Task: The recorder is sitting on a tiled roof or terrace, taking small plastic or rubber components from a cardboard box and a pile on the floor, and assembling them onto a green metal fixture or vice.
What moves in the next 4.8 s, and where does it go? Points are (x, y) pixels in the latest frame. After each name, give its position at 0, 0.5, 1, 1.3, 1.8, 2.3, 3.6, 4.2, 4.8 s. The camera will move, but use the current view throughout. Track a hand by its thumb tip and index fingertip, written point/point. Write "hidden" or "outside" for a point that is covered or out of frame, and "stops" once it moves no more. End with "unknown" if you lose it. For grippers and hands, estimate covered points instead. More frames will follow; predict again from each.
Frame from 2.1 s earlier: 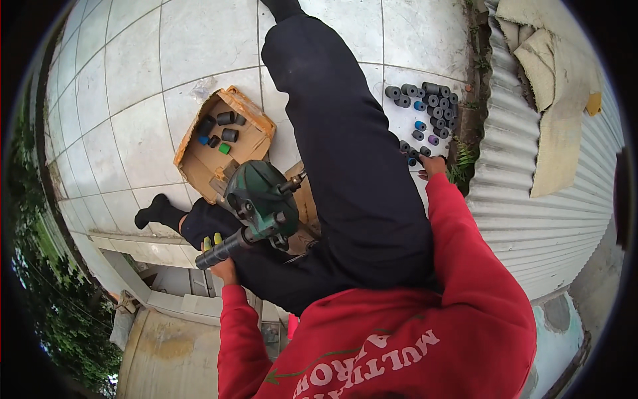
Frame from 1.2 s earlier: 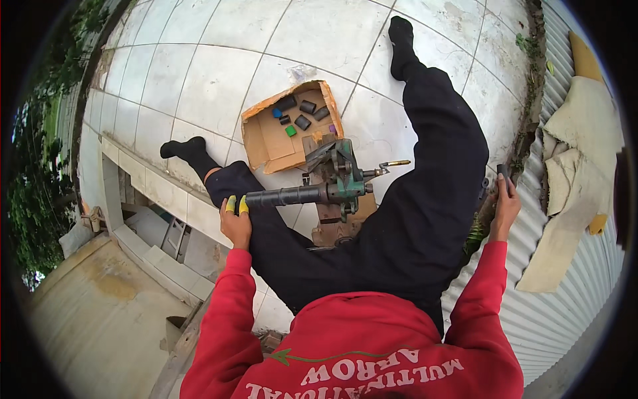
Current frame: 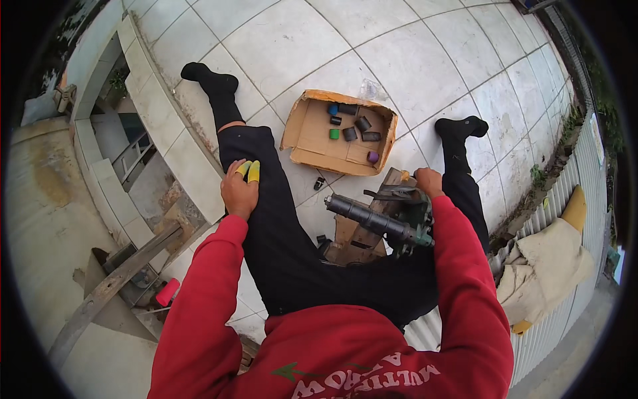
black rubber roller: hidden hidden (408, 172) (397, 149) (374, 155) (362, 124) hidden hidden (409, 160)
black rubber roller: hidden hidden hidden (407, 154) (382, 152) (364, 133) (408, 177) (403, 169) (396, 169)
black rubber roller: hidden hidden hidden hidden hidden (378, 131) hidden hidden (404, 176)
right hand: (413, 183)/(419, 180) (410, 182)/(409, 183) (410, 177)/(414, 176) (403, 155)/(408, 147) (383, 159)/(384, 148) (377, 135)/(377, 126) (406, 181)/(409, 180) (397, 173)/(400, 167) (407, 166)/(408, 158)

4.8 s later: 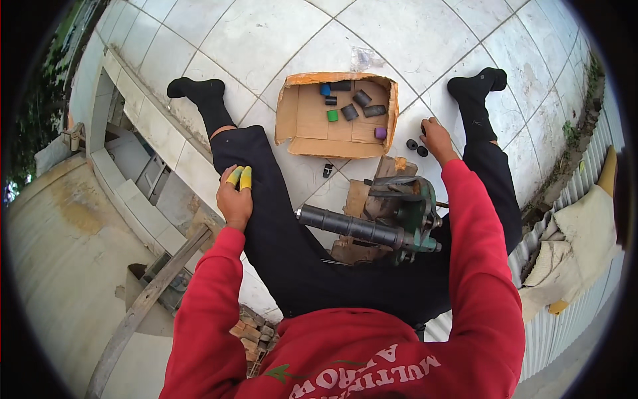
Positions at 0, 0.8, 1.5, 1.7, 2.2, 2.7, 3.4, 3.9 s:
left hand: (243, 178)/(239, 170) (252, 38)/(254, 18) (143, 53)/(168, 39) (136, 53)/(161, 36) (111, 71)/(135, 43) (122, 60)/(144, 32) (159, 34)/(185, 12) (162, 32)/(188, 10)
right hand: (423, 136)/(424, 127) (380, 133)/(378, 132) (329, 107)/(328, 100) (338, 97)/(337, 95) (341, 115)/(338, 112) (350, 116)/(346, 110) (346, 117)/(346, 116) (348, 120)/(342, 119)

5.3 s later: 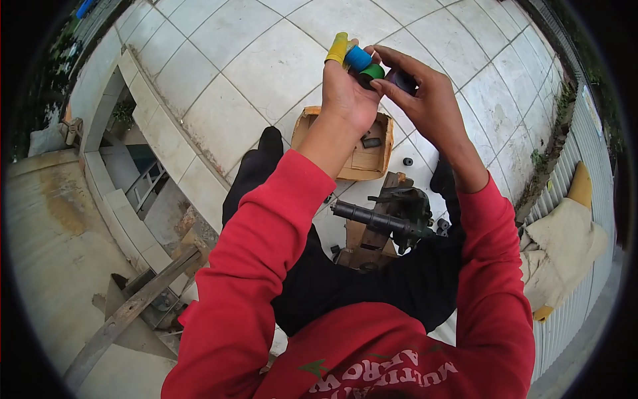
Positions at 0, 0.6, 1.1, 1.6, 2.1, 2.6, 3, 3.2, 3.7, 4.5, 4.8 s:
purple roller: (400, 81) (537, 181) (426, 273) (430, 249) (438, 245) stops
blue roller: (358, 58) (284, 44) (291, 62) (316, 75) (342, 90) (396, 167) (494, 184) (507, 211) (424, 258) hidden hidden
green roller: (371, 75) (300, 55) (298, 82) (319, 99) (347, 114) (373, 140) (399, 168) (388, 135) (367, 118) (407, 142) (431, 162)
left hand: (345, 38)/(360, 43) (272, 27)/(293, 32) (290, 51)/(312, 56) (326, 65)/(344, 69) (351, 77)/(367, 78) (412, 148)/(403, 125) (425, 145)/(418, 135) (402, 117)/(400, 104) (366, 103)/(369, 90) (407, 107)/(416, 112) (432, 128)/(439, 126)
right hand: (382, 83)/(384, 50) (544, 179)/(538, 162) (419, 267)/(421, 264) (427, 247)/(431, 248) (449, 249)/(453, 249) (438, 206)/(467, 171) (505, 196)/(508, 182) (510, 217)/(507, 211) (417, 250)/(423, 251) (491, 186)/(499, 169) (425, 176)/(435, 148)

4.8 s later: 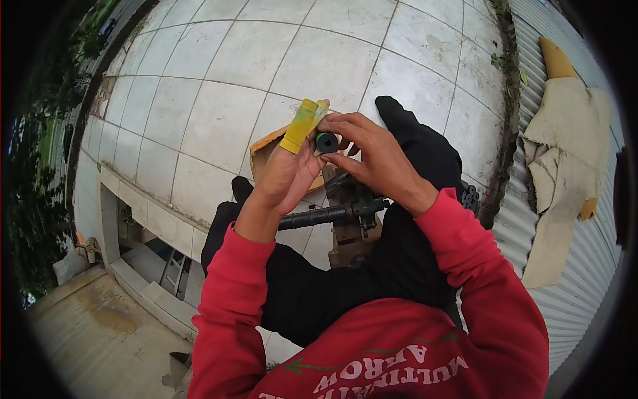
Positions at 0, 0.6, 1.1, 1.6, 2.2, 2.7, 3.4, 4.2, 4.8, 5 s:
green roller: (326, 143) (456, 177) (437, 220) (429, 218) hidden hidden hidden hidden hidden hidden
black rubber roller: (367, 142) (367, 142) (367, 142) (367, 142) (367, 142) (367, 142) (373, 134) (380, 126) (268, 117) (258, 116)
black rubber roller: (367, 159) (367, 159) (367, 159) (367, 159) (367, 159) (366, 159) hidden hidden (323, 169) (323, 169)
black rubber roller: (379, 159) (379, 159) (379, 159) (379, 159) (379, 159) (375, 159) hidden hidden (328, 161) (328, 161)
left hand: (299, 116)/(325, 104) (182, 135)/(207, 115) (209, 122)/(232, 106) (214, 120)/(236, 104) (205, 104)/(229, 89) (191, 103)/(213, 88) (166, 114)/(194, 101) (162, 112)/(200, 92) (230, 115)/(238, 97) (236, 123)/(238, 100)
right hand: (333, 157)/(325, 127) (452, 178)/(457, 173) (433, 217)/(438, 220) (441, 212)/(447, 215) (396, 109)/(391, 96) (379, 171)/(365, 163) (339, 160)/(328, 165) (382, 134)/(373, 122) (287, 127)/(280, 77) (281, 127)/(270, 79)

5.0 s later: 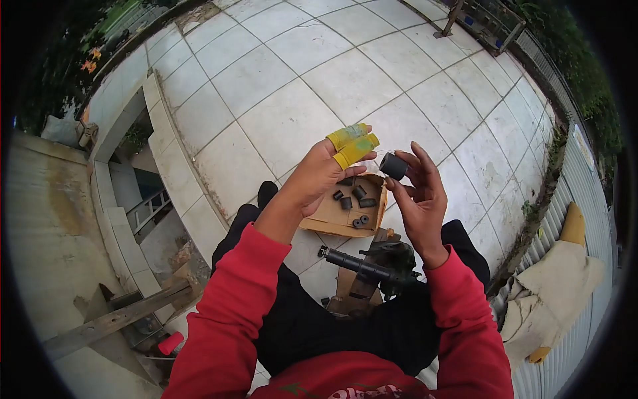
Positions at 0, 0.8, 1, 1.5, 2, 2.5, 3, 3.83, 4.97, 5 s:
black rubber roller: (394, 167) (380, 155) (378, 161) (379, 156) (378, 154) (376, 150) (369, 143) (335, 186) hidden hidden
thin wire strand: hidden hidden (387, 140) (390, 140) (390, 139) (395, 135) (399, 140) hidden (368, 205) (368, 208)
left hand: (368, 155)/(369, 134) (371, 154)/(369, 119) (367, 153)/(369, 125) (367, 147)/(371, 125) (366, 146)/(375, 127) (362, 142)/(375, 132) (353, 134)/(370, 128) (343, 200)/(341, 174) (358, 220)/(362, 203) (357, 221)/(361, 204)
right hand: (392, 183)/(412, 143) (399, 151)/(399, 133) (396, 149)/(393, 139) (396, 152)/(396, 146) (399, 148)/(396, 141) (400, 146)/(397, 145) (410, 141)/(403, 141) (378, 181)/(383, 182) (373, 209)/(369, 205) (374, 209)/(371, 205)

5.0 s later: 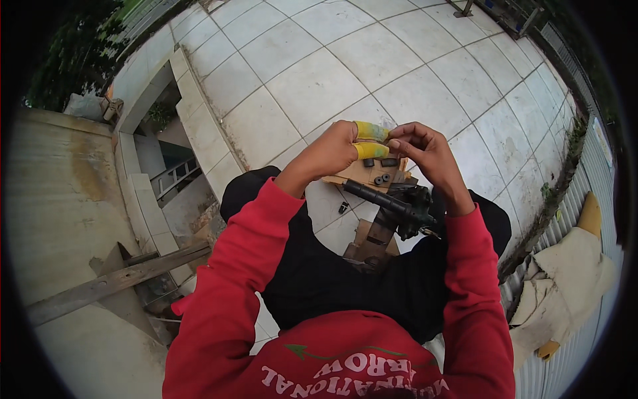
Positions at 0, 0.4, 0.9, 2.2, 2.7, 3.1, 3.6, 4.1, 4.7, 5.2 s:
thin wire strand: (388, 142) hidden hidden hidden (380, 208) (385, 211) (377, 210) hidden hidden hidden
left hand: (377, 153)/(381, 141) (326, 163)/(328, 145) (343, 193)/(352, 180) (395, 186)/(398, 168) (393, 190)/(400, 176) (386, 202)/(394, 189) (369, 202)/(375, 188) (344, 160)/(344, 168) (355, 173)/(363, 172) (378, 175)/(381, 161)
right hand: (393, 141)/(391, 139) (348, 201)/(358, 172) (341, 221)/(340, 209) (375, 209)/(373, 208) (378, 216)/(376, 215) (386, 221)/(382, 219) (382, 218)/(377, 216) (372, 209)/(369, 209) (365, 210)/(362, 211) (371, 208)/(369, 208)

